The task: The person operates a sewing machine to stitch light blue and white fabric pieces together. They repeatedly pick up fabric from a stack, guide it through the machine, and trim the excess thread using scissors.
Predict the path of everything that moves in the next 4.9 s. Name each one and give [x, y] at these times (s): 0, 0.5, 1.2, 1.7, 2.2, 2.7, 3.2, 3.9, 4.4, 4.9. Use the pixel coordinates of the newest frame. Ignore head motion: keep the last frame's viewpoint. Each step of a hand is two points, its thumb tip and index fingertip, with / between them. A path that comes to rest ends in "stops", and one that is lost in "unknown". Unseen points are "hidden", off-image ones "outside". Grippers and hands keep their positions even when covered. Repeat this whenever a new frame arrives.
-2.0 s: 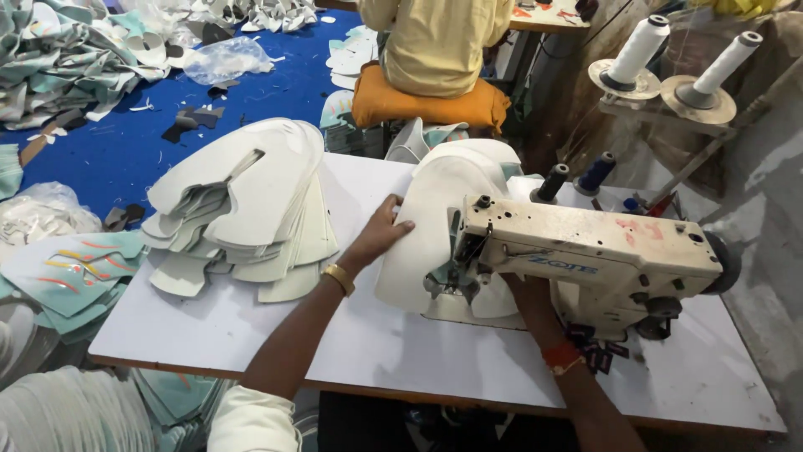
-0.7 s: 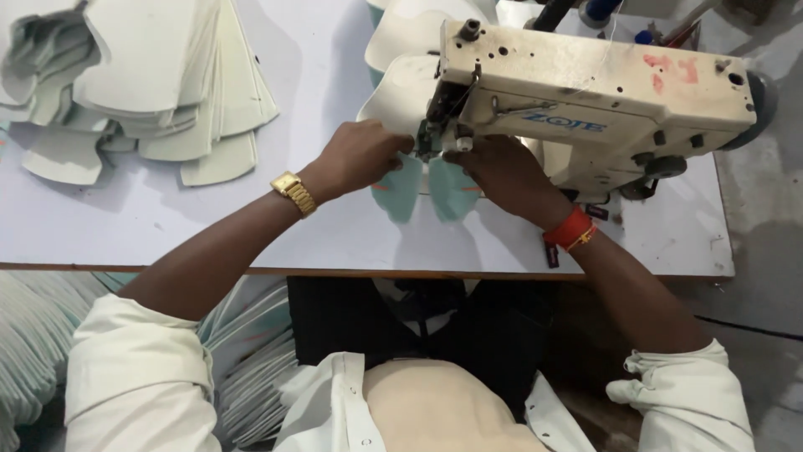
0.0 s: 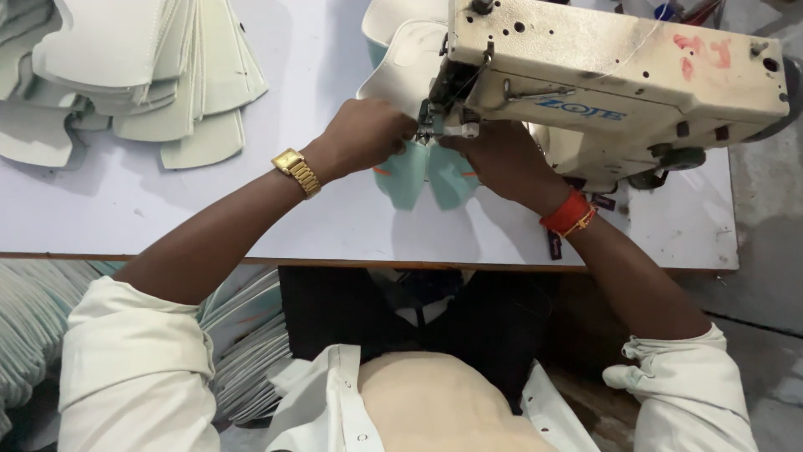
light blue and white fabric shoe upper: [414, 113] [402, 111] [411, 109] [403, 101] [436, 77] [540, 64] [489, 77] [395, 81] [377, 80] [370, 82]
left hand: [399, 141]/[400, 143] [396, 122]/[394, 127] [397, 119]/[400, 118] [395, 160]/[415, 100] [395, 150]/[411, 87] [397, 150]/[406, 86] [392, 149]/[404, 85] [396, 157]/[407, 85] [393, 146]/[408, 77] [397, 137]/[410, 69]
right hand: [466, 156]/[442, 142] [464, 133]/[459, 114] [469, 137]/[468, 120] [447, 155]/[466, 111] [441, 152]/[458, 123] [602, 204]/[600, 191] [703, 189]/[724, 178] [440, 157]/[459, 125] [434, 150]/[450, 121] [436, 141]/[456, 120]

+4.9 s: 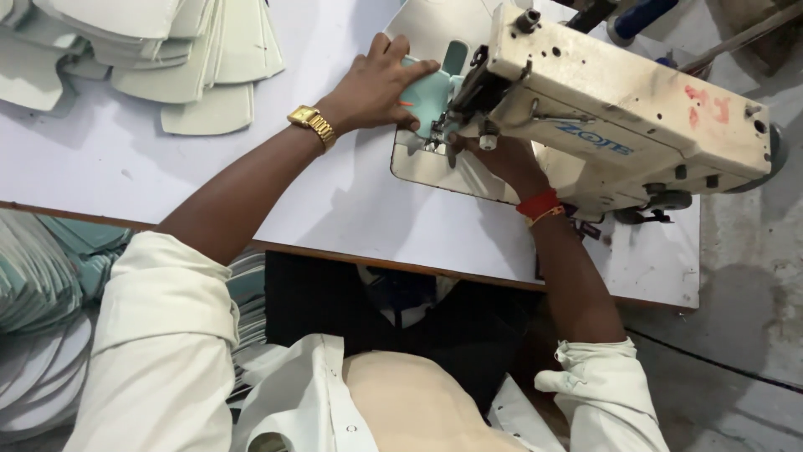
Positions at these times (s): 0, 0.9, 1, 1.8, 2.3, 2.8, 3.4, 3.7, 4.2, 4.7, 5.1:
light blue and white fabric shoe upper: [437, 65] [512, 6] stops
light blue and white fabric shoe upper: [113, 15] [113, 15] outside hidden [454, 85] [459, 159] [438, 132] [440, 126] [435, 119] [432, 109] [430, 110]
left hand: [414, 131]/[438, 65] outside outside outside [421, 43]/[411, 15] [393, 146]/[412, 133] [427, 183]/[429, 168] [405, 150]/[425, 147] [404, 139]/[421, 140] [399, 123]/[422, 127] [397, 117]/[418, 122]
right hand: [452, 141]/[471, 123] [473, 229]/[503, 183] [468, 227]/[498, 183] [484, 206]/[513, 163] [502, 152]/[516, 151] [528, 210]/[516, 182] [477, 183]/[470, 154] [490, 169]/[464, 154] [494, 163]/[457, 149] [490, 152]/[449, 140] [490, 152]/[487, 148]

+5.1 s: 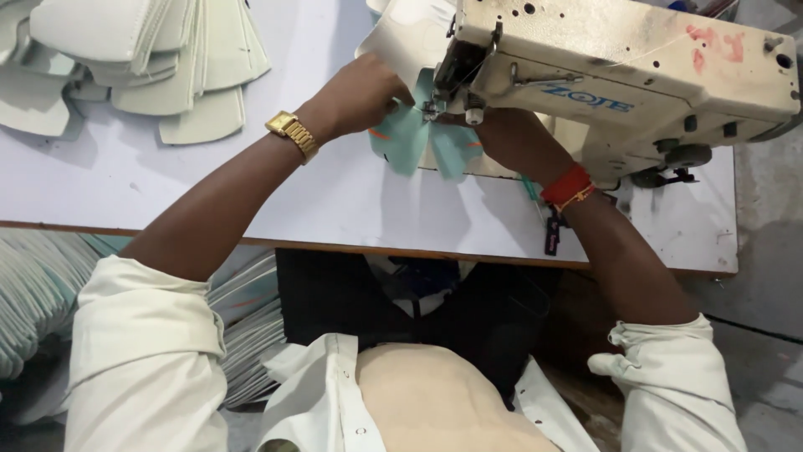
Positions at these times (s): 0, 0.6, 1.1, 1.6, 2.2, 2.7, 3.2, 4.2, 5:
light blue and white fabric shoe upper: [420, 90] [420, 86] [411, 75] [405, 64] [405, 54] [409, 61] outside stops
light blue and white fabric shoe upper: [88, 25] [88, 25] [88, 25] [88, 25] [88, 25] [88, 25] [88, 25] outside [448, 126]
left hand: [388, 101]/[410, 103] [389, 98]/[411, 98] [394, 126]/[411, 85] [397, 130]/[418, 64] [399, 117]/[416, 49] [402, 117]/[420, 54] outside outside [378, 122]/[404, 109]
right hand: [491, 128]/[487, 124] [485, 129]/[483, 118] [461, 134]/[468, 107] [443, 136]/[461, 96] [445, 124]/[461, 98] [454, 128]/[464, 109] [460, 213]/[485, 166] [478, 179]/[516, 129] [543, 183]/[536, 143]

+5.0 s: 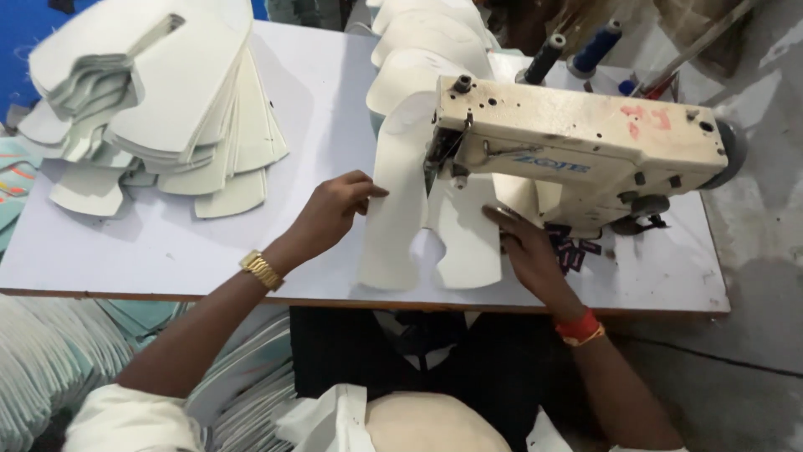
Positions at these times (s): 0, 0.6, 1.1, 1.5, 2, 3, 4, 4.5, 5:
light blue and white fabric shoe upper: [420, 195] [413, 185] [409, 170] [412, 170] [407, 163] [409, 158] [414, 149] [406, 142] [409, 140]
left hand: [357, 196]/[377, 184] [416, 232]/[415, 216] [396, 202]/[410, 193] [399, 192]/[409, 190] [394, 190]/[402, 182] [396, 178]/[401, 179] [395, 172]/[408, 168] [397, 172]/[402, 157] [393, 195]/[409, 143]
right hand: [503, 237]/[492, 204] [454, 223]/[444, 204] [466, 205]/[438, 195] [465, 208]/[434, 195] [460, 194]/[431, 185] [449, 189]/[428, 178] [464, 181]/[461, 170] [435, 197]/[444, 163] [431, 194]/[447, 170]

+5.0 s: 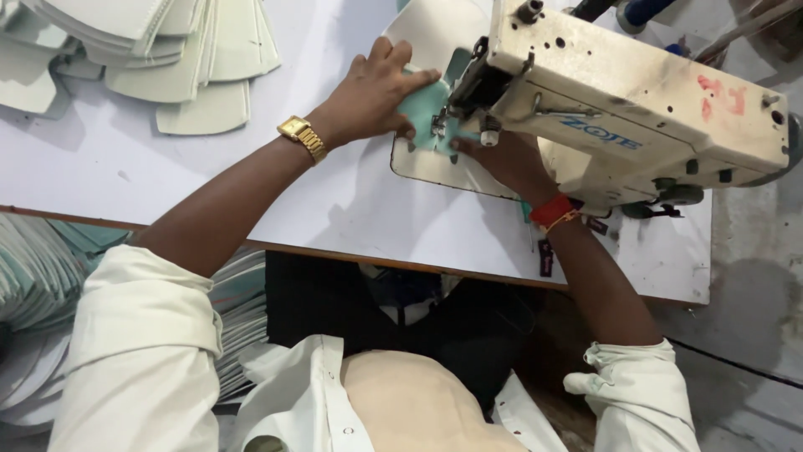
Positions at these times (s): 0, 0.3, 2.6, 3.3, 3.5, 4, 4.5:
light blue and white fabric shoe upper: [439, 75] [438, 75] [502, 24] stops
light blue and white fabric shoe upper: [88, 13] hidden outside [484, 175] [503, 174] [477, 135] [474, 121]
left hand: [406, 141]/[437, 80] [408, 133]/[434, 69] outside [410, 165]/[427, 146] [437, 205]/[455, 187] [442, 164]/[455, 151] [440, 145]/[443, 148]
right hand: [451, 148]/[472, 120] [455, 145]/[470, 121] [477, 211]/[506, 168] [553, 222]/[538, 193] [534, 227]/[522, 202] [522, 182]/[498, 160] [512, 167]/[483, 149]

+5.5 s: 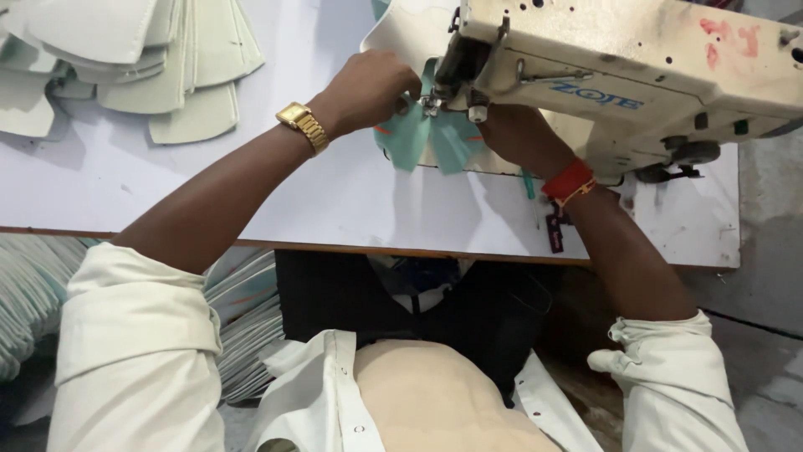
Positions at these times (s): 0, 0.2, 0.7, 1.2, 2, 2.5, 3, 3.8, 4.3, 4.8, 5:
light blue and white fabric shoe upper: [423, 85] [422, 80] [421, 60] [421, 46] outside stops
light blue and white fabric shoe upper: [94, 28] [94, 28] [94, 28] [94, 28] [94, 28] outside outside [459, 149] [443, 121] [437, 106] [437, 101]
left hand: [397, 100]/[411, 97] [398, 97]/[408, 94] [396, 128]/[424, 61] [399, 112]/[428, 51] unknown
right hand: [483, 123]/[485, 109] [474, 129]/[478, 114] [454, 135]/[470, 123] [454, 132]/[467, 110] [440, 220]/[459, 172] [447, 219]/[467, 174] [469, 185]/[495, 135] [549, 209]/[526, 175] [487, 183]/[476, 156] [502, 160]/[465, 143] [500, 161]/[463, 141]

